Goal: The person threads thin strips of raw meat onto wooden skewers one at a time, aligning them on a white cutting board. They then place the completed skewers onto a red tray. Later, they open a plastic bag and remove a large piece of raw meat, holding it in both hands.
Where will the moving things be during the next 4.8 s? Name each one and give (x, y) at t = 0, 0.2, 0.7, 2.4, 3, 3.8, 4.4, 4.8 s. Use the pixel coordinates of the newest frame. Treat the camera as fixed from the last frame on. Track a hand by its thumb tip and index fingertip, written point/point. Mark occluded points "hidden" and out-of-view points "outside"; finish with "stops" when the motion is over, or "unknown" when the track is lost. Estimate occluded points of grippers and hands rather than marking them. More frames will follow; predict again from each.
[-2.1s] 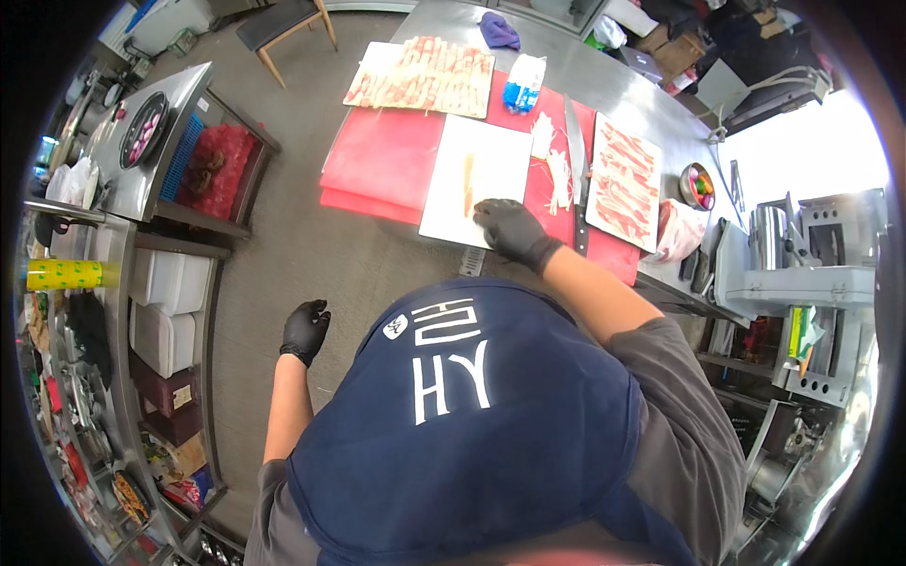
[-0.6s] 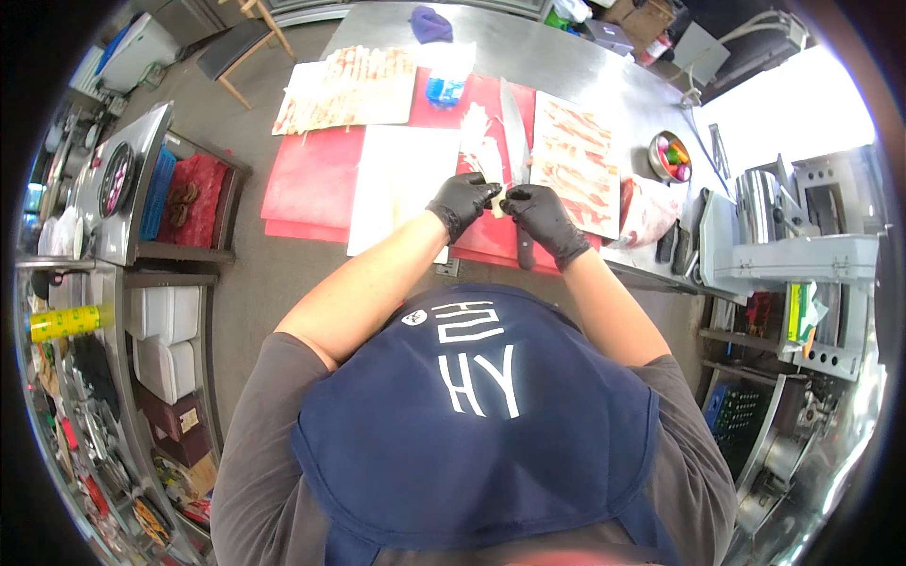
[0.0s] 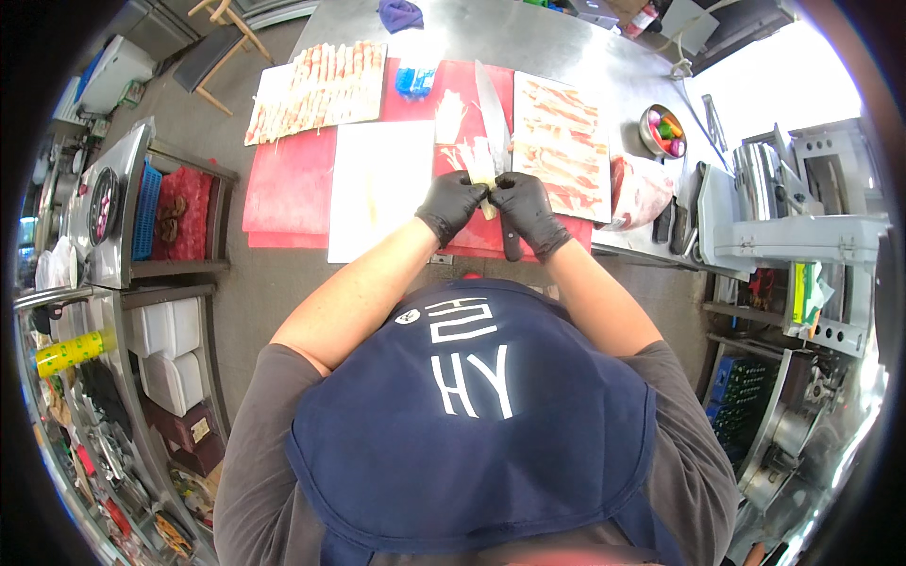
small enoki mushroom bundle: hidden (494, 172) (552, 118) (348, 204) (346, 213) (375, 206) (385, 206) (386, 207)
left hand: (486, 187)/(491, 189) (484, 185)/(480, 190) (481, 181)/(471, 178) (335, 204)/(354, 182) (287, 221)/(282, 204) (367, 216)/(372, 211) (376, 210)/(375, 209) (372, 208)/(375, 207)
right hand: (492, 194)/(493, 193) (498, 190)/(496, 192) (556, 109)/(547, 113) (348, 221)/(353, 223) (369, 209)/(375, 199) (384, 215)/(389, 209) (387, 211)/(394, 205) (386, 212)/(403, 210)

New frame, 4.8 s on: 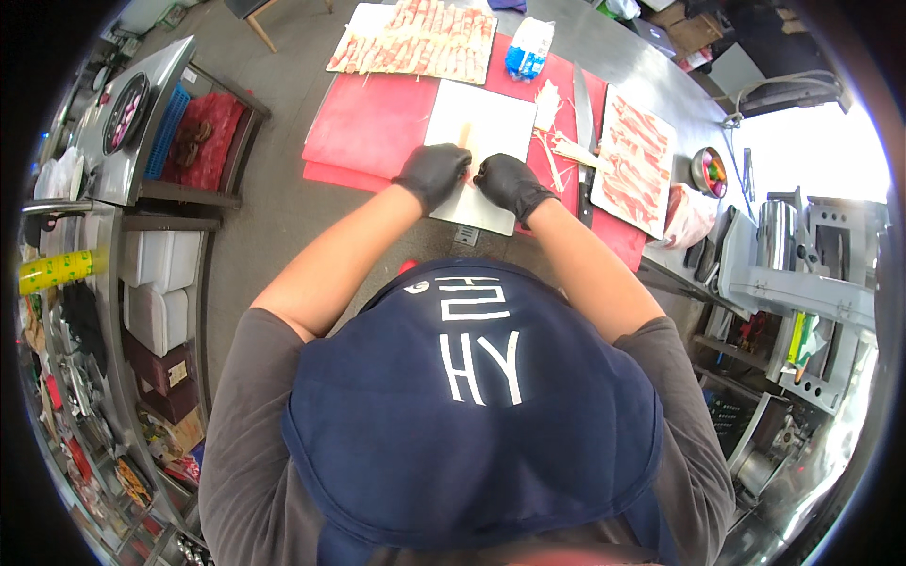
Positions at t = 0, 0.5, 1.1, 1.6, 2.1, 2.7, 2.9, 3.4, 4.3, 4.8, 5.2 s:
thin raw meat strip: (466, 146) (465, 141) (467, 142) (467, 143) (472, 153) (465, 117) (444, 131) (445, 139) (447, 184) (410, 178) (349, 226)
small enoki mushroom bundle: (473, 175) (473, 170) (481, 160) (476, 164) (480, 155) (449, 112) (432, 114) (418, 134) (422, 153) (394, 158) (369, 162)
left hand: (460, 172)/(461, 172) (465, 170)/(463, 165) (466, 167)/(465, 164) (469, 167)/(467, 163) (474, 161)/(470, 154) (430, 171)/(413, 134) (451, 173)/(437, 123) (457, 149)/(466, 127) (464, 173)/(468, 165) (435, 172)/(444, 170) (395, 215)/(410, 203)
right hand: (472, 180)/(485, 183) (474, 179)/(481, 174) (480, 167)/(486, 168) (467, 166)/(482, 176) (478, 157)/(483, 150) (506, 111)/(496, 104) (496, 107)/(488, 99) (493, 127)/(479, 137) (486, 179)/(480, 199) (458, 188)/(457, 166) (426, 206)/(435, 236)

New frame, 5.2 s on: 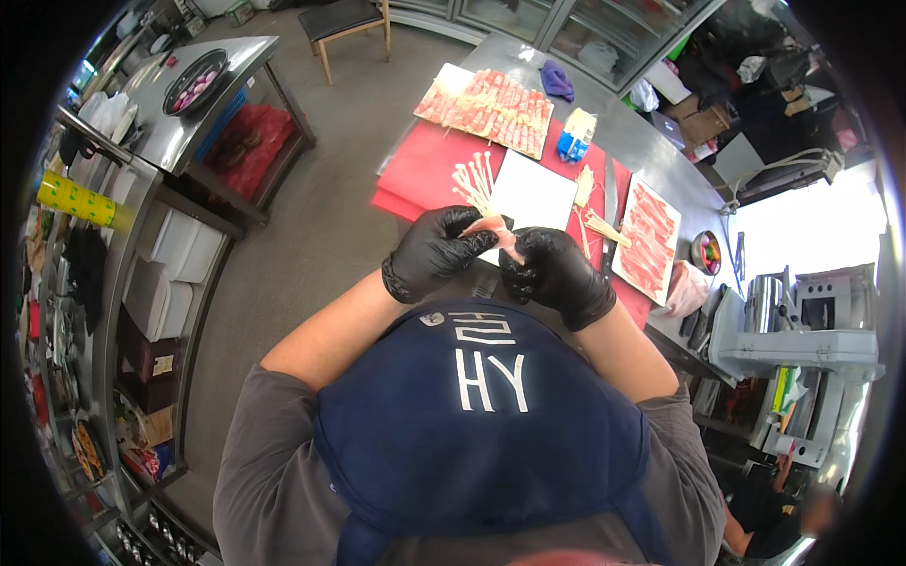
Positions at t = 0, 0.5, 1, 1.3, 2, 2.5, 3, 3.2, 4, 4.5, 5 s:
thin raw meat strip: (493, 228) (459, 221) (472, 241) (491, 233) (585, 283) (589, 271) (567, 230) (558, 240) (550, 198) (551, 212) (542, 199)
small enoki mushroom bundle: (480, 195) (440, 193) (459, 214) (468, 208) (567, 268) (582, 255) (555, 211) (548, 219) (538, 185) (528, 191) (518, 185)
left hand: (495, 240)/(505, 234) (452, 222)/(466, 217) (461, 231)/(476, 232) (474, 224)/(488, 225) (567, 277)/(569, 269) (578, 267)/(583, 266) (557, 230)/(564, 228) (549, 230)/(555, 232) (541, 195)/(549, 192) (542, 202)/(548, 200) (530, 187)/(535, 190)
right hand: (515, 240)/(517, 265) (470, 238)/(468, 201) (489, 239)/(475, 242) (499, 249)/(497, 217) (594, 286)/(583, 295) (598, 276)/(606, 250) (581, 239)/(575, 258) (567, 246)/(567, 267) (558, 203)/(554, 220) (558, 203)/(552, 223) (542, 211)/(544, 195)

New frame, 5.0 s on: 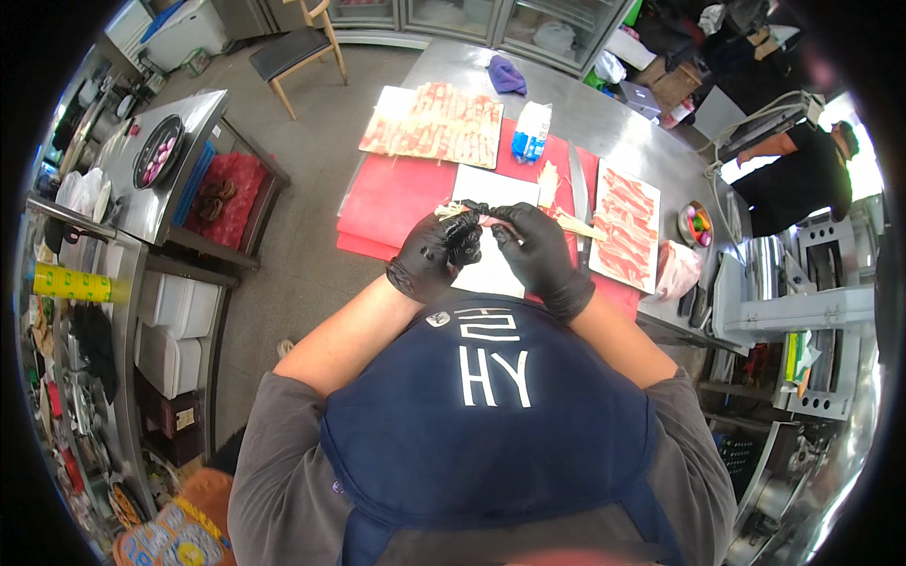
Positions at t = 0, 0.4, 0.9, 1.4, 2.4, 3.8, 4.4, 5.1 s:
thin raw meat strip: (488, 221) (480, 227) (474, 229) (466, 221) hidden hidden hidden hidden
large enoki mushroom bunch: (578, 225) (578, 225) (578, 225) (578, 225) (578, 225) (569, 222) (557, 251) (560, 251)
left hand: (472, 212)/(479, 213) (458, 213)/(465, 212) (451, 229)/(456, 226) (465, 235)/(468, 212) (418, 97)/(404, 98) (354, 254)/(352, 246) (532, 267)/(529, 260) (552, 270)/(553, 267)
right hand: (491, 233)/(490, 215) (482, 221)/(477, 225) (496, 215)/(489, 226) (483, 203)/(481, 216) (564, 292)/(558, 293) (584, 239)/(587, 232) (560, 263)/(552, 269) (563, 279)/(559, 276)

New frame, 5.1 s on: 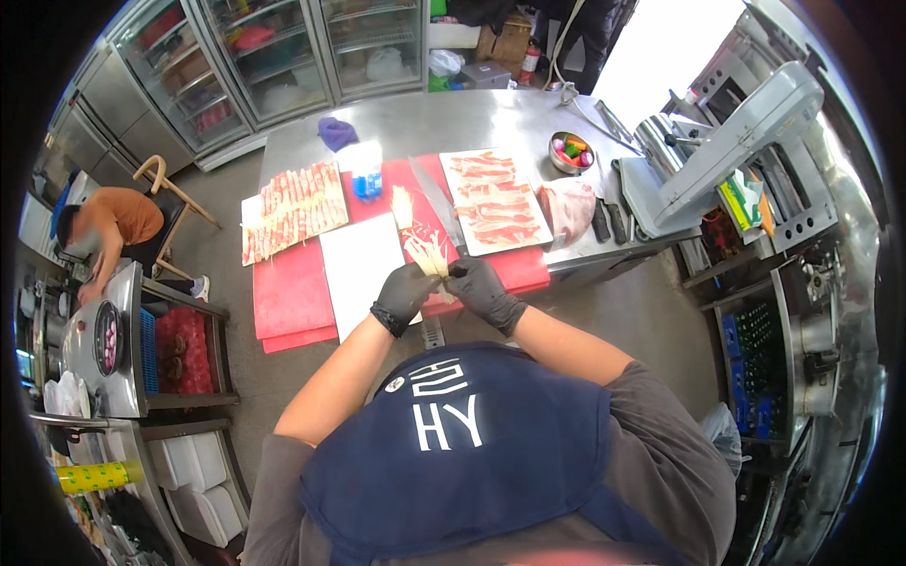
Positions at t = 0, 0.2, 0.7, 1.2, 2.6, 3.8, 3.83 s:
large enoki mushroom bunch: (429, 259) (428, 252) (425, 241) (436, 235) stops
slim enoki mushroom bundle: hidden (456, 253) (497, 244) (501, 229) (409, 257) (341, 340) (341, 342)
left hand: (435, 277)/(438, 274) (442, 268)/(448, 270) (431, 248)/(429, 253) (439, 249)/(436, 232) (403, 289)/(407, 281) (345, 350)/(353, 352) (345, 351)/(353, 353)
right hand: (445, 281)/(444, 280) (461, 271)/(457, 276) (502, 254)/(496, 255) (508, 240)/(499, 239) (398, 276)/(402, 284) (519, 196)/(516, 196) (518, 196)/(515, 196)

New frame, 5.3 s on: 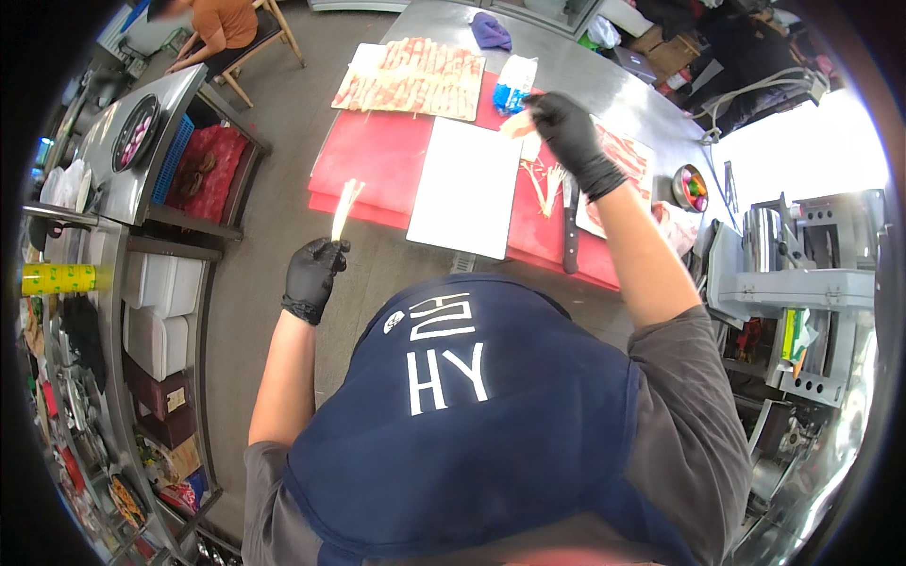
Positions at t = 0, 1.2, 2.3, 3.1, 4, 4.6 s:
slim enoki mushroom bundle: (344, 209) (457, 201) (459, 207) hidden hidden hidden
thin raw meat strip: (515, 125) (466, 180) (467, 180) (471, 175) stops
left hand: (338, 246)/(346, 249) (445, 207)/(448, 208) (456, 215)/(457, 205) (466, 203)/(466, 191) (462, 197)/(463, 185) (459, 200)/(459, 193)
right hand: (533, 120)/(527, 111) (465, 215)/(454, 208) (466, 209)/(468, 208) (480, 204)/(482, 205) (471, 197)/(476, 196) (475, 198)/(478, 197)

